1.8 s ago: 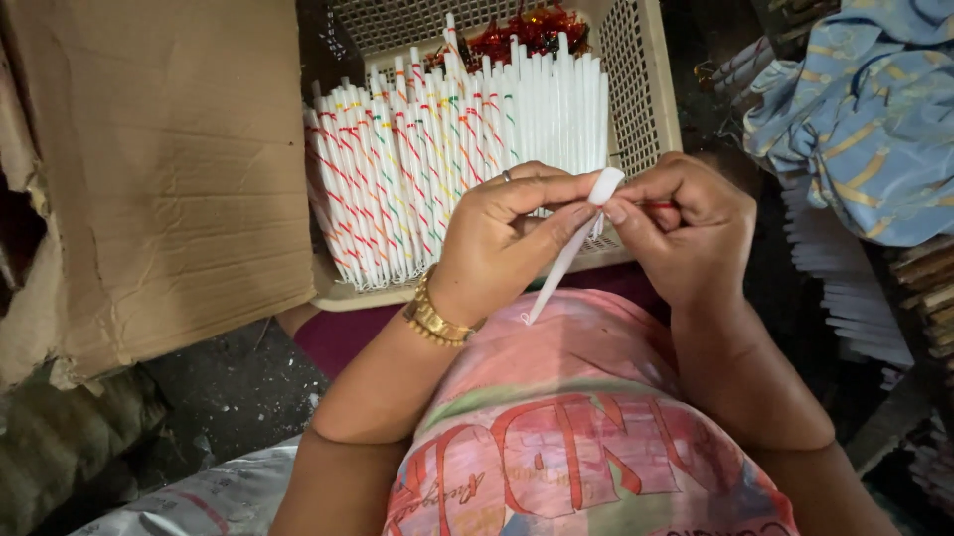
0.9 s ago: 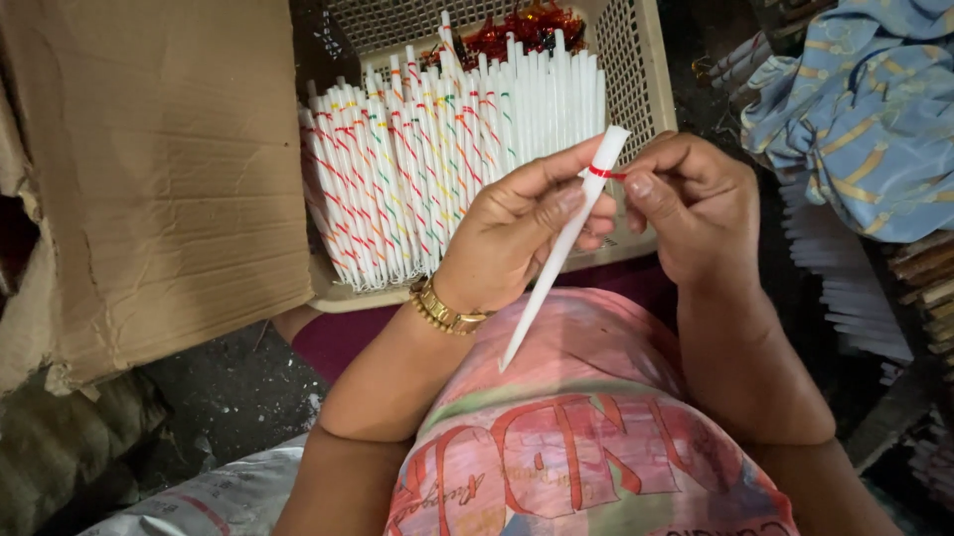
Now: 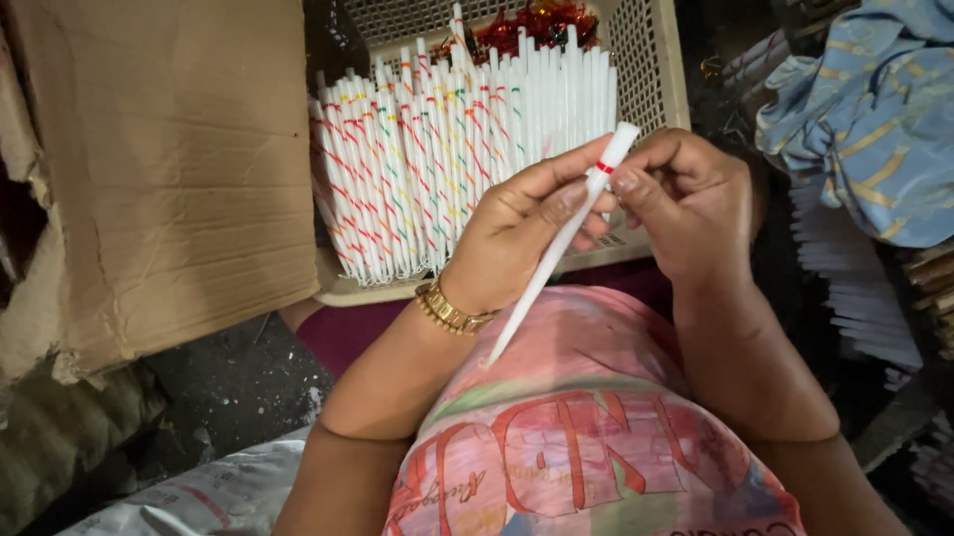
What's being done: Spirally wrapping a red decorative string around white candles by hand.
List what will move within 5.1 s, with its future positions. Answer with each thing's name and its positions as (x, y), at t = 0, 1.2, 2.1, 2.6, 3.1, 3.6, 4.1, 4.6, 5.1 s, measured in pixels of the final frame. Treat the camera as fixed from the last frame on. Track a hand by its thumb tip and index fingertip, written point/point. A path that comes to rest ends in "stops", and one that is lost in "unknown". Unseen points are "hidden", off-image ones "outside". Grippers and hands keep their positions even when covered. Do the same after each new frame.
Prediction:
white taper candle: (563, 238) (515, 154) (488, 118) (396, 129) (382, 166) (382, 178) (395, 177) stops
red foil string: (607, 170) (512, 120) (494, 123) (396, 129) (374, 161) (373, 176) (395, 177) (397, 177) (388, 177)
left hand: (585, 200)/(602, 144) (521, 155)/(509, 143) (537, 199)/(522, 140) (539, 203)/(516, 136) (536, 217)/(505, 147) (541, 228)/(512, 160) (540, 227)/(501, 155) (532, 220)/(533, 181) (544, 217)/(540, 170)
right hand: (614, 170)/(622, 175) (545, 199)/(543, 204) (552, 200)/(558, 204) (555, 194)/(564, 202) (563, 203)/(579, 211) (557, 211)/(577, 218) (564, 226)/(583, 231) (576, 210)/(592, 219) (582, 197)/(586, 212)

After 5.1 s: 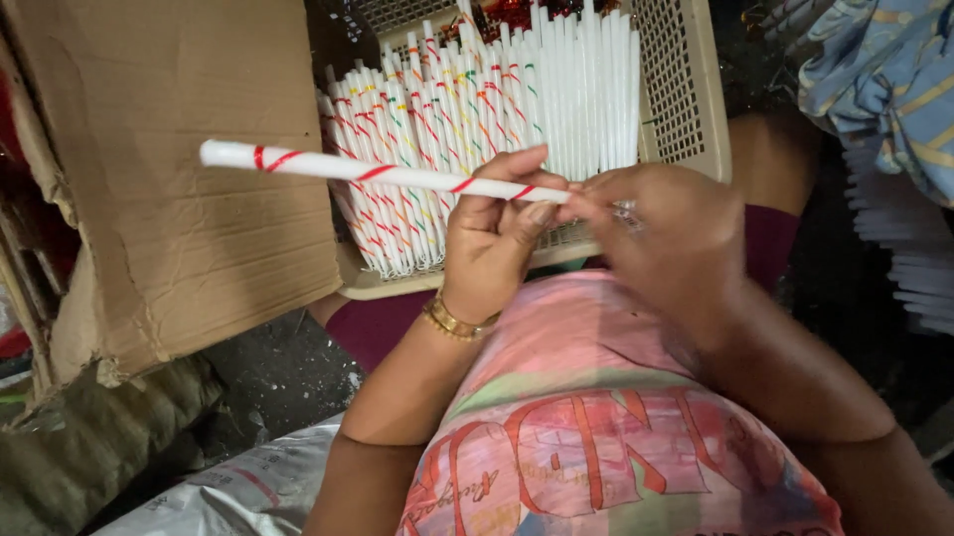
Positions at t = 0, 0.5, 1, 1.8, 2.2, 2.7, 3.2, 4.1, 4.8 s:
white taper candle: (391, 176) (348, 166) hidden hidden hidden hidden hidden hidden hidden
red foil string: (385, 173) (348, 166) hidden hidden hidden hidden hidden hidden hidden
red foil string: hidden (576, 209) (576, 209) (585, 209) (565, 165) (583, 170) (574, 188) (545, 186) (556, 159)
left hand: (549, 205)/(542, 155) (367, 207)/(356, 166) (440, 134)/(430, 98) (579, 213)/(583, 208) (566, 166)/(571, 163) (523, 173)/(527, 160) (515, 194)/(518, 184) (522, 190)/(528, 183) (479, 168)/(490, 161)
right hand: (590, 180)/(596, 195) (826, 169)/(825, 166) (761, 207)/(802, 182) (753, 197)/(770, 142) (699, 178)/(698, 163) (595, 150)/(597, 135) (594, 182)/(600, 158) (559, 198)/(564, 179) (682, 161)/(674, 170)

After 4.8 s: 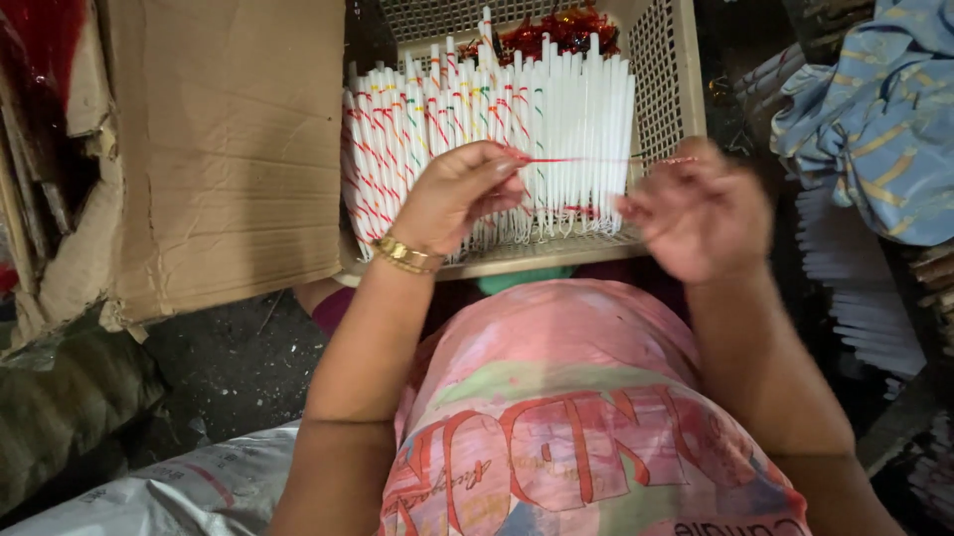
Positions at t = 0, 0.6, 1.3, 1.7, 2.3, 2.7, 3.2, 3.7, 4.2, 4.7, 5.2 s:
white taper candle: hidden hidden hidden hidden hidden hidden hidden (637, 168) (598, 225) (529, 199) (548, 197)
red foil string: (584, 161) (644, 195) (616, 240) (576, 196) (613, 187) (673, 171) (678, 193) (671, 182) (634, 192) (590, 204) (602, 214)
left hand: (509, 165)/(517, 161) (404, 136)/(414, 130) (613, 280)/(618, 271) (520, 192)/(524, 179) (600, 195)/(607, 186) (589, 109)/(581, 100) (599, 132)/(580, 101) (661, 190)/(664, 170) (627, 231)/(610, 233) (572, 204)/(571, 194) (575, 195)/(577, 138)

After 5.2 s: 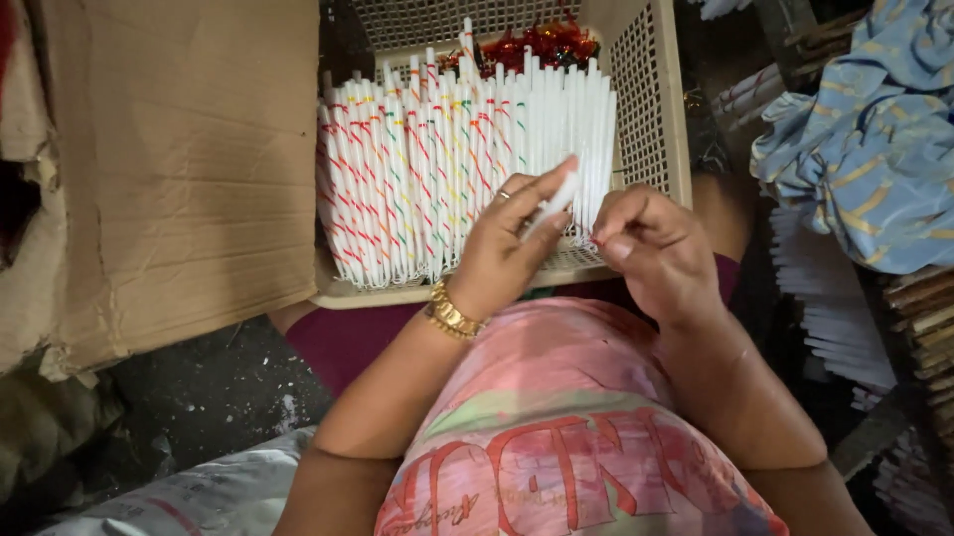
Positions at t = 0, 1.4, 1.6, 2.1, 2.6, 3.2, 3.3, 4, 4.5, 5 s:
white taper candle: (537, 220) (579, 215) (549, 246) (550, 246) (549, 199) (537, 177) (530, 165) (533, 149) (538, 143) (488, 139)
red foil string: (592, 238) (593, 201) (596, 196) (595, 195) (568, 177) (530, 143) (525, 142) (533, 152) (537, 142) (484, 134)
left hand: (564, 218)/(567, 160) (589, 225)/(597, 178) (579, 216)/(590, 174) (587, 222)/(592, 177) (546, 156)/(568, 161) (536, 162)/(533, 163) (532, 165)/(521, 147) (533, 182)/(529, 142) (572, 224)/(559, 163) (573, 231)/(551, 153)
right hand: (611, 236)/(606, 229) (603, 207)/(611, 205) (608, 200)/(608, 198) (600, 200)/(601, 198) (584, 203)/(584, 205) (549, 206)/(554, 211) (546, 210)/(552, 212) (548, 224)/(553, 228) (579, 228)/(582, 223) (594, 225)/(598, 226)

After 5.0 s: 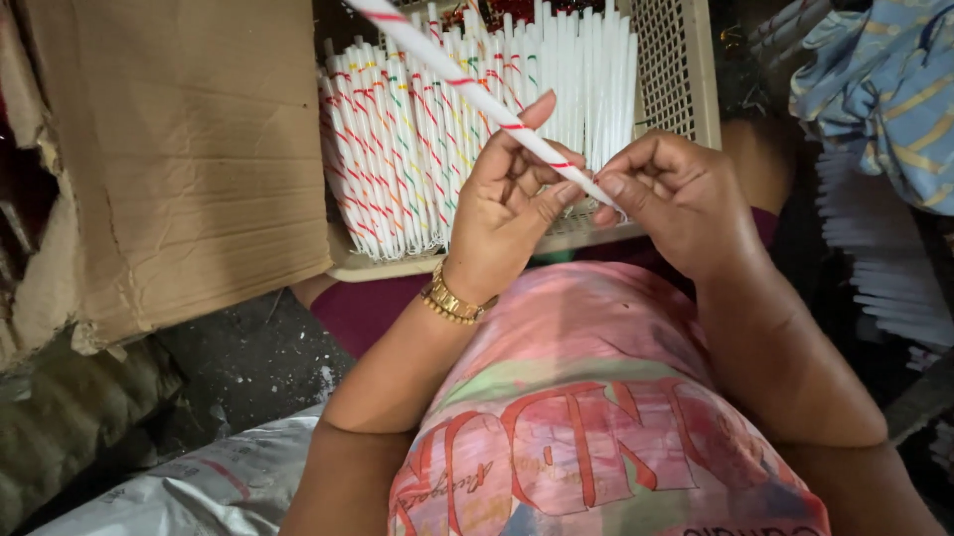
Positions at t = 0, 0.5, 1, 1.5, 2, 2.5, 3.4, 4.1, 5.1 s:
white taper candle: (480, 95) (428, 112) (423, 158) (429, 161) (415, 169) (407, 178) (399, 119) hidden (463, 195)
white taper candle: hidden hidden hidden hidden hidden hidden hidden (606, 82) (605, 172)
red foil string: (477, 91) (428, 112) (423, 158) (421, 159) (406, 167) (407, 178) (399, 119) hidden (463, 195)
red foil string: hidden hidden hidden hidden hidden hidden hidden (717, 134) (640, 159)
left hand: (576, 190)/(548, 106) (573, 191)/(541, 104) (556, 193)/(517, 113) (562, 200)/(516, 114) (549, 196)/(538, 137) (575, 200)/(581, 158) (454, 161)/(419, 126) (596, 165)/(598, 135) (620, 187)/(613, 132)
right hand: (601, 182)/(606, 183) (590, 185)/(597, 187) (592, 203)/(583, 187) (596, 207)/(587, 191) (593, 203)/(586, 187) (598, 182)/(609, 206) (739, 127)/(718, 98) (713, 148)/(710, 83) (623, 164)/(630, 144)

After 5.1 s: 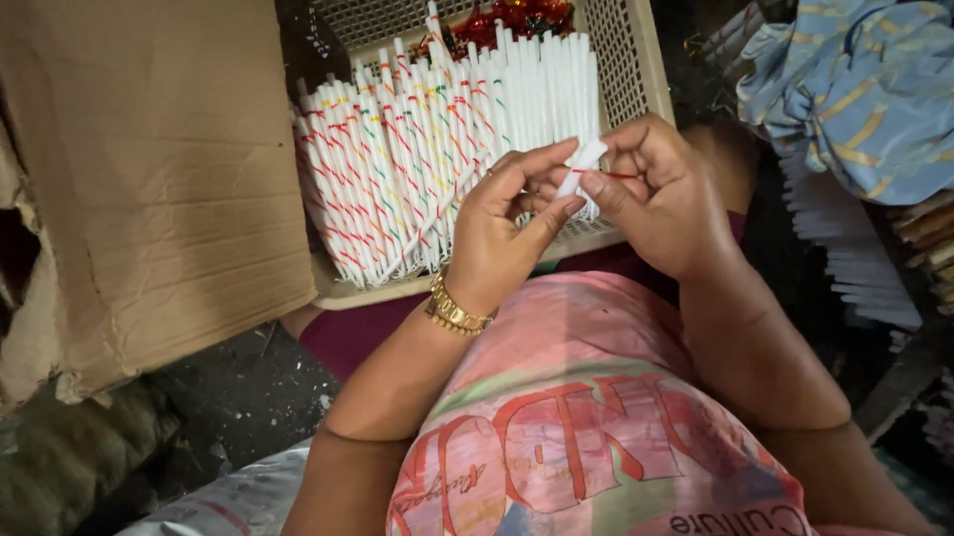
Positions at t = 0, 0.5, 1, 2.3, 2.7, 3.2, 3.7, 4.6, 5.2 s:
white taper candle: (566, 188) (554, 231) (568, 198) (561, 201) (529, 230) (531, 224) (489, 195) (499, 134) (504, 113)
red foil string: (599, 173) (585, 187) (584, 182) (576, 184) (575, 167) (571, 163) (498, 173) (500, 123) (508, 118)
left hand: (580, 201)/(569, 150) (569, 196)/(570, 163) (590, 211)/(584, 151) (579, 219)/(575, 160) (560, 196)/(562, 144) (545, 182)/(563, 138) (454, 105)/(484, 60) (512, 148)/(493, 89) (539, 179)/(522, 119)
right hand: (584, 179)/(589, 159) (580, 190)/(587, 180) (584, 187)/(604, 177) (578, 195)/(596, 180) (593, 173)/(593, 167) (588, 167)/(586, 162) (528, 196)/(526, 198) (526, 192)/(534, 194) (551, 196)/(555, 190)

